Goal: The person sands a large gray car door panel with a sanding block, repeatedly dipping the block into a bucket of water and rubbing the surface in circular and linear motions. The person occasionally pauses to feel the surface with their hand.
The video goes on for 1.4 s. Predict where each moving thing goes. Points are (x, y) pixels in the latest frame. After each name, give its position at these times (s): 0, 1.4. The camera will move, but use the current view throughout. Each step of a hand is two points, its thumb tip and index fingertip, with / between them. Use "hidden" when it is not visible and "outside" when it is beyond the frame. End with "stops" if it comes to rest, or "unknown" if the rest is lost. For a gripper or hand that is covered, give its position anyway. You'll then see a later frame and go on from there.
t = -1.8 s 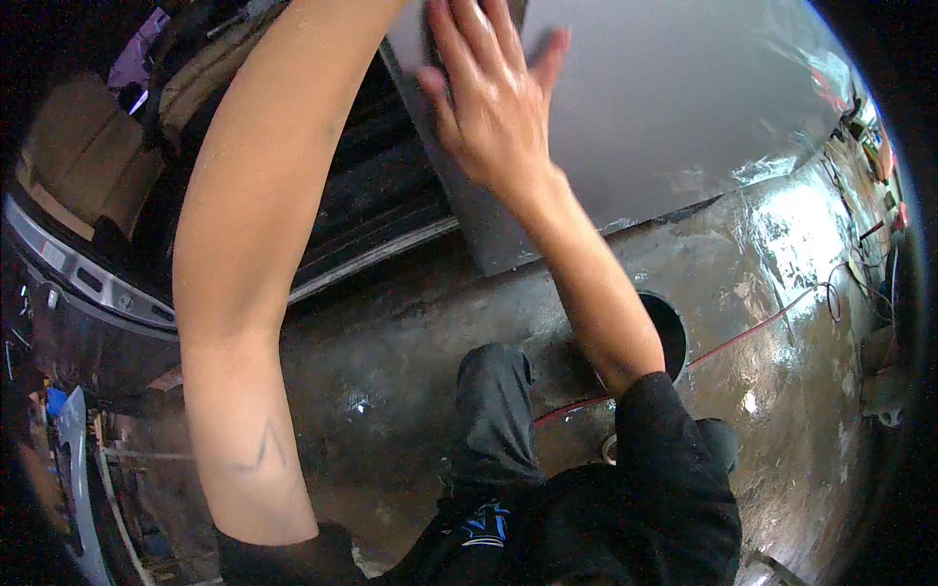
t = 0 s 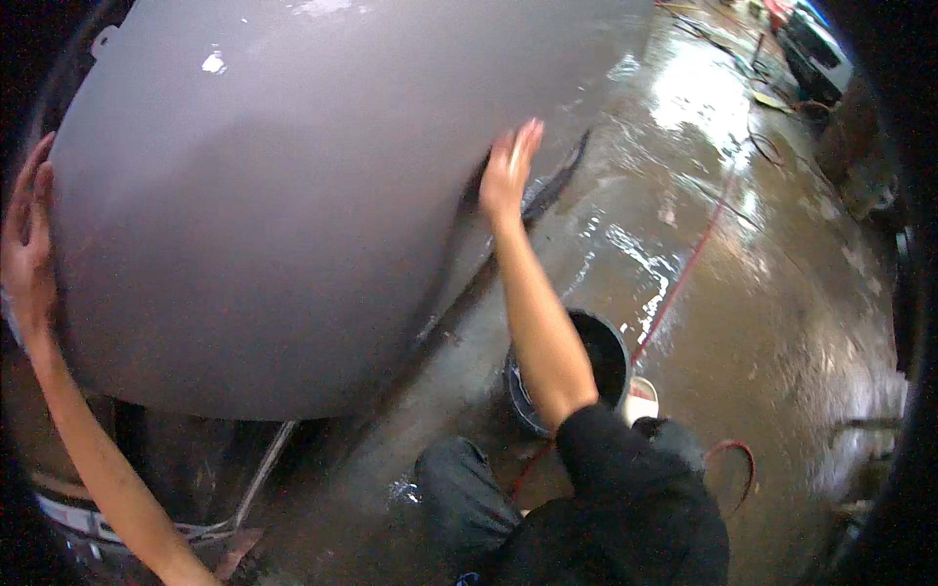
dark sanding block: (488, 170) (510, 169)
right hand: (478, 151)/(513, 130) (503, 158)/(536, 145)

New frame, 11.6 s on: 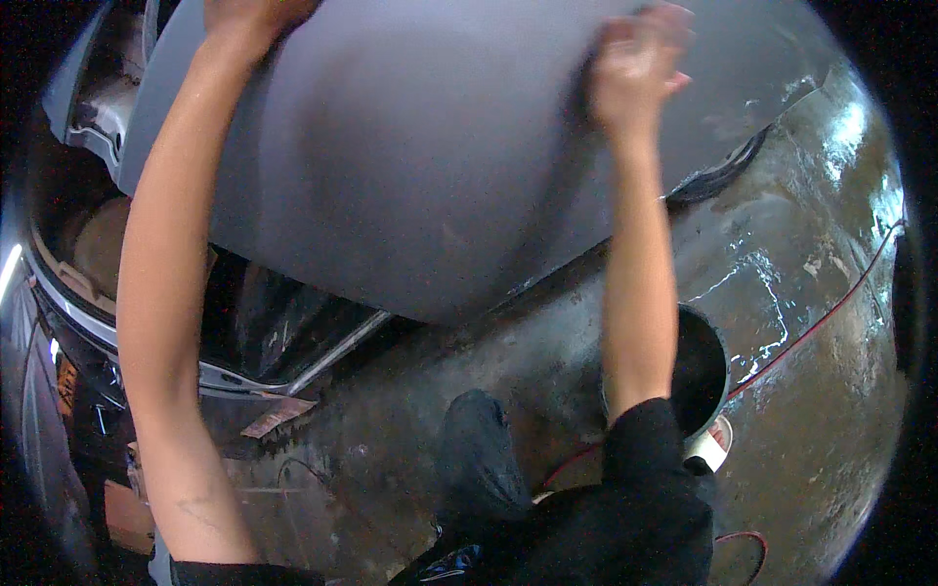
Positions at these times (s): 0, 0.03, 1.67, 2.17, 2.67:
dark sanding block: (633, 38) (667, 36) (536, 245) (484, 203) (397, 89)
right hand: (507, 77)/(551, 29) (543, 51)/(594, 13) (519, 222)/(593, 205) (424, 233)/(478, 152) (346, 177)/(354, 63)

